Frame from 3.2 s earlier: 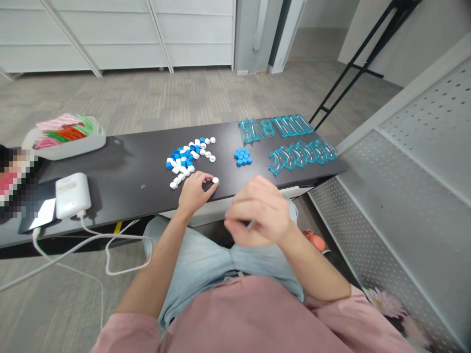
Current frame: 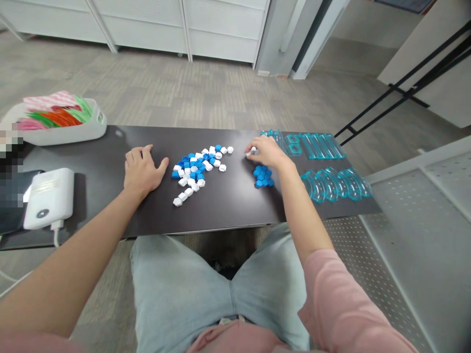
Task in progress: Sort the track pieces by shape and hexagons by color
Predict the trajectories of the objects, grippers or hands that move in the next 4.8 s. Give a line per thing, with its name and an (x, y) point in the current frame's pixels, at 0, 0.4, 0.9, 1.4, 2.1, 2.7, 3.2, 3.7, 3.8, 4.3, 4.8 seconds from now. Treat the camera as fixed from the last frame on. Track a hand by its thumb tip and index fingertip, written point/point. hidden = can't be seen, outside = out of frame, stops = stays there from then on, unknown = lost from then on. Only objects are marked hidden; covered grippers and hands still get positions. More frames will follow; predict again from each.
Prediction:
white hexagon piece: (222, 168) (222, 168) (222, 168) (222, 168) (222, 168) (222, 168) (221, 172) (235, 163) (242, 159) (250, 158) (252, 154)
right hand: (248, 157)/(245, 154) (244, 157)/(243, 153) (253, 156)/(255, 153) (254, 155)/(256, 150) (257, 154)/(256, 148) (230, 160)/(231, 157) (222, 173)/(222, 172) (235, 166)/(232, 163) (242, 162)/(239, 159) (248, 160)/(247, 157) (250, 156)/(250, 154)

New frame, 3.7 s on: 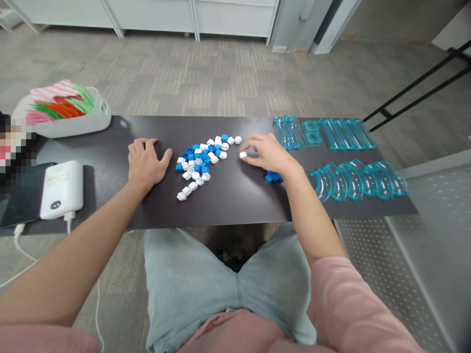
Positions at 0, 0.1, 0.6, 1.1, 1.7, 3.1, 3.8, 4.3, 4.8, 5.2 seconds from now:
white hexagon piece: (243, 155) (251, 150) (259, 149) (262, 145) stops
white hexagon piece: (238, 139) (238, 139) (238, 139) (238, 139) (238, 139) (268, 127) (247, 148) (250, 144) (252, 143) (254, 142)
right hand: (243, 158)/(240, 155) (251, 154)/(247, 150) (258, 151)/(256, 147) (260, 146)/(260, 144) (260, 145)/(261, 143) (258, 130)/(259, 123) (244, 151)/(247, 148) (251, 146)/(248, 141) (251, 142)/(249, 140) (253, 141)/(252, 139)

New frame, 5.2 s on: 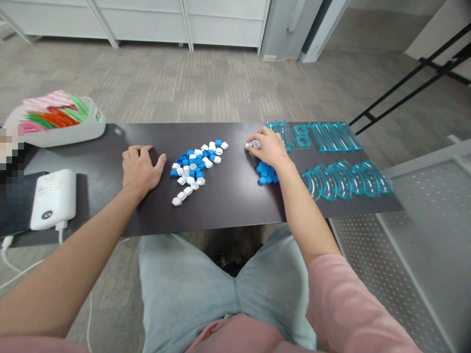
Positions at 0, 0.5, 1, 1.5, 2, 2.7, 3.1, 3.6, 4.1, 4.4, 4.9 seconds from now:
white hexagon piece: (217, 159) (217, 159) (217, 159) (217, 159) (223, 165) (226, 157) (250, 127) (248, 137) (250, 140) stops
right hand: (246, 145)/(246, 143) (249, 146)/(248, 144) (249, 147)/(249, 144) (224, 162)/(219, 154) (225, 164)/(224, 163) (225, 160)/(224, 157) (244, 131)/(246, 127) (243, 137)/(244, 134) (248, 139)/(248, 138) (245, 141)/(248, 140) (245, 143)/(249, 141)

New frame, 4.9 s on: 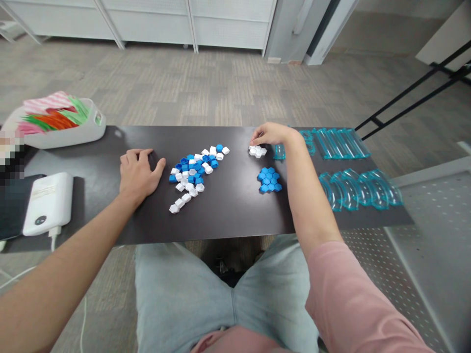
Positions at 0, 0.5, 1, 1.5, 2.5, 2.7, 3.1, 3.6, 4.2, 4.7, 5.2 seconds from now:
white hexagon piece: (226, 150) (226, 150) (226, 150) (227, 146) (254, 136) (255, 137) (259, 141) stops
right hand: (247, 148)/(251, 146) (247, 147)/(252, 146) (229, 151)/(227, 142) (232, 143)/(231, 139) (255, 140)/(254, 136) (256, 139)/(256, 135) (258, 135)/(259, 135) (261, 131)/(260, 134) (258, 138)/(260, 140) stops

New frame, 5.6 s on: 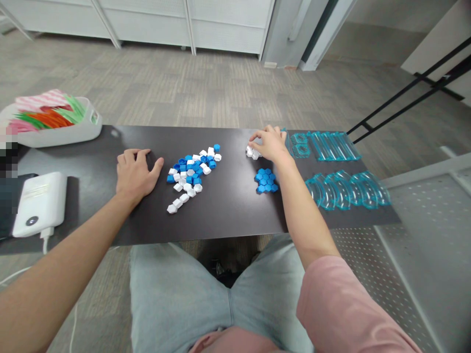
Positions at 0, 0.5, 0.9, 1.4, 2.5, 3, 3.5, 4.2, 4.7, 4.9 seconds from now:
white hexagon piece: (218, 157) (218, 157) (218, 157) (224, 147) (262, 145) stops
right hand: (249, 141)/(251, 142) (251, 140)/(253, 139) (229, 153)/(227, 150) (222, 149)/(222, 147) (264, 142)/(260, 137) (261, 142)/(263, 142) (260, 144)/(262, 145) (258, 145)/(263, 145) (258, 144)/(263, 145) (256, 140)/(260, 140)

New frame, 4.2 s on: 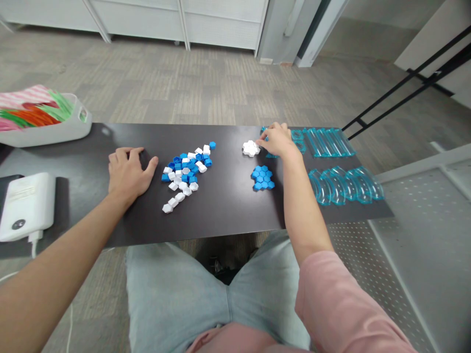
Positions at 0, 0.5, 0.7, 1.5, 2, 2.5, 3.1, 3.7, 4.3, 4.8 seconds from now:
white hexagon piece: (202, 168) (202, 168) (202, 168) (202, 168) (202, 168) (202, 168) (203, 170) (217, 161) (229, 155) (229, 153)
right hand: (255, 142)/(259, 142) (255, 141)/(260, 143) (252, 137)/(256, 137) (254, 138)/(259, 140) (251, 135)/(256, 137) (203, 171)/(203, 170) (202, 172)/(201, 171) (217, 165)/(212, 163) (230, 156)/(226, 150) (232, 158)/(228, 150)

